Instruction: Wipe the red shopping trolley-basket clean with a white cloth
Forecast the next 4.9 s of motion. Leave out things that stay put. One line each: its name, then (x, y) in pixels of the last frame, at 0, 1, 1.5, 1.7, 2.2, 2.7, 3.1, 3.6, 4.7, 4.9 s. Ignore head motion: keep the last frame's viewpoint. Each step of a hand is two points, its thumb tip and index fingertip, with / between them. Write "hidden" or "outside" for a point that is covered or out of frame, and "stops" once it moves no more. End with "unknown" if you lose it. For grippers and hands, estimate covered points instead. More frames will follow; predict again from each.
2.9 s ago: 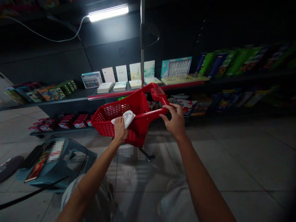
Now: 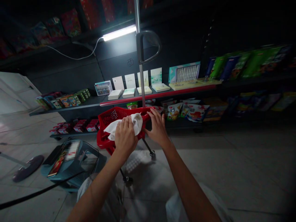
red shopping trolley-basket: (124, 128) (121, 133) (124, 133) (122, 133) (117, 132) (118, 131) (123, 131) (126, 130) (136, 128) (140, 128)
white cloth: (126, 125) (127, 117) (134, 113) (131, 116) (122, 126) (112, 129) (110, 129) (111, 130) (119, 133) (118, 132)
left hand: (132, 134)/(132, 117) (136, 119)/(137, 119) (130, 115)/(131, 117) unknown
right hand: (143, 125)/(145, 114) (140, 125)/(142, 117) (138, 126)/(142, 117) (137, 127)/(142, 118) (133, 130)/(139, 121) (125, 139)/(132, 132) (137, 126)/(136, 127) (147, 125)/(137, 124) (135, 136)/(133, 133) (134, 137)/(134, 132)

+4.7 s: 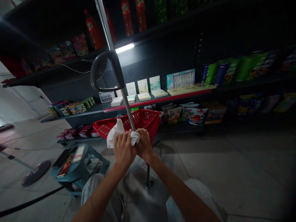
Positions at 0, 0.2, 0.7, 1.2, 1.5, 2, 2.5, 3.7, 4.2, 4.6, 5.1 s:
red shopping trolley-basket: (134, 129) (137, 130) (146, 131) (146, 134) (143, 132) (139, 131) (137, 127) (141, 126) (139, 127) (139, 128) (132, 129)
white cloth: (120, 134) (119, 134) (117, 136) (108, 127) (106, 126) (100, 125) (126, 152) (110, 117) (130, 111) (128, 128) (152, 128)
left hand: (132, 143)/(133, 131) (129, 143)/(130, 132) (130, 144)/(125, 129) (118, 133)/(117, 127) (115, 132)/(115, 126) (112, 131)/(111, 125) (119, 139)/(123, 144) (121, 131)/(119, 128) (118, 129)/(117, 130) (117, 130)/(116, 130) (111, 130)/(111, 130)
right hand: (134, 137)/(133, 135) (134, 138)/(134, 134) (132, 138)/(132, 135) (141, 135)/(143, 135) (145, 134)/(148, 134) (152, 134)/(154, 133) (126, 145)/(124, 137) (109, 118)/(110, 116) (132, 119)/(129, 115) (126, 133)/(123, 127) (149, 133)/(148, 129)

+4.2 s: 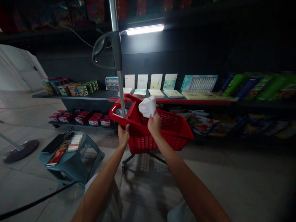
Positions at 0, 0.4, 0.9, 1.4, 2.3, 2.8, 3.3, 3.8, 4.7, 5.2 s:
red shopping trolley-basket: (154, 127) (154, 128) (144, 127) (139, 129) (137, 126) stops
white cloth: (148, 107) (139, 125) (165, 131) (156, 131) (163, 128) (161, 130) (144, 125) (157, 128) (149, 128) (161, 124)
left hand: (128, 125)/(125, 125) (126, 125)/(123, 124) (119, 124)/(117, 123) (120, 132)/(117, 129) (121, 133)/(115, 129) (122, 135)/(117, 132) (123, 135)/(119, 132) (124, 135)/(120, 134) unknown
right hand: (147, 116)/(144, 110) (137, 131)/(134, 123) (162, 136)/(160, 131) (151, 135)/(149, 129) (160, 131)/(158, 127) (153, 130)/(152, 125) (137, 129)/(137, 123) (154, 130)/(152, 126) (143, 130)/(142, 125) (163, 129)/(162, 126)

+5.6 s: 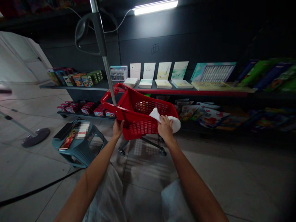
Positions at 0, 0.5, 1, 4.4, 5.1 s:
white cloth: (165, 120) (154, 117) (172, 118) (144, 125) (133, 121)
left hand: (123, 120)/(121, 119) (123, 120)/(120, 118) (123, 121)/(120, 119) (125, 121)/(122, 120) (130, 120)/(130, 120)
right hand: (160, 122)/(158, 116) (148, 121)/(146, 114) (168, 120)/(166, 115) (138, 123)/(135, 128) (130, 133)/(127, 129)

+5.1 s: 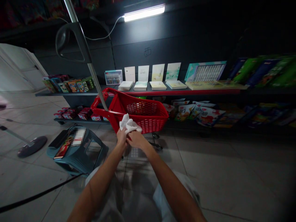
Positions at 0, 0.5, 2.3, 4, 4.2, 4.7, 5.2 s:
red shopping trolley-basket: (136, 115) (135, 116) (127, 116) stops
white cloth: (129, 125) (104, 127) hidden hidden (143, 131) (134, 128) (160, 109)
left hand: (125, 125)/(126, 124) (109, 130)/(98, 126) unknown
right hand: (126, 137)/(123, 134) (150, 122)/(149, 116) (143, 126)/(141, 120) (145, 125)/(143, 119) (146, 123)/(144, 119) (136, 127)/(135, 125) (155, 116)/(157, 110)

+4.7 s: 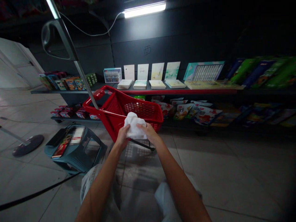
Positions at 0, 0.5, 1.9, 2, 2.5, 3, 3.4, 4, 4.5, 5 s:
red shopping trolley-basket: (128, 115) (128, 115) (128, 116) (127, 115) (131, 118) (130, 117) (130, 116) (129, 119) stops
white cloth: (135, 126) (160, 107) (152, 119) (152, 119) (152, 121) (152, 124) (149, 125) (147, 131) (142, 136) (146, 137)
left hand: (131, 124)/(133, 124) (123, 123)/(120, 116) (132, 127)/(133, 115) (132, 128)/(133, 115) (132, 129)/(132, 116) (134, 127)/(128, 117) (133, 126)/(125, 116) (132, 126)/(119, 118) (128, 126)/(115, 118) (126, 127)/(113, 117)
right hand: (136, 125)/(136, 124) (155, 114)/(157, 108) (162, 126)/(155, 119) (162, 126)/(155, 120) (162, 127)/(156, 121) (157, 130)/(155, 127) (154, 131)/(152, 128) (149, 135)/(147, 134) (143, 142)/(139, 137) (150, 143)/(148, 141)

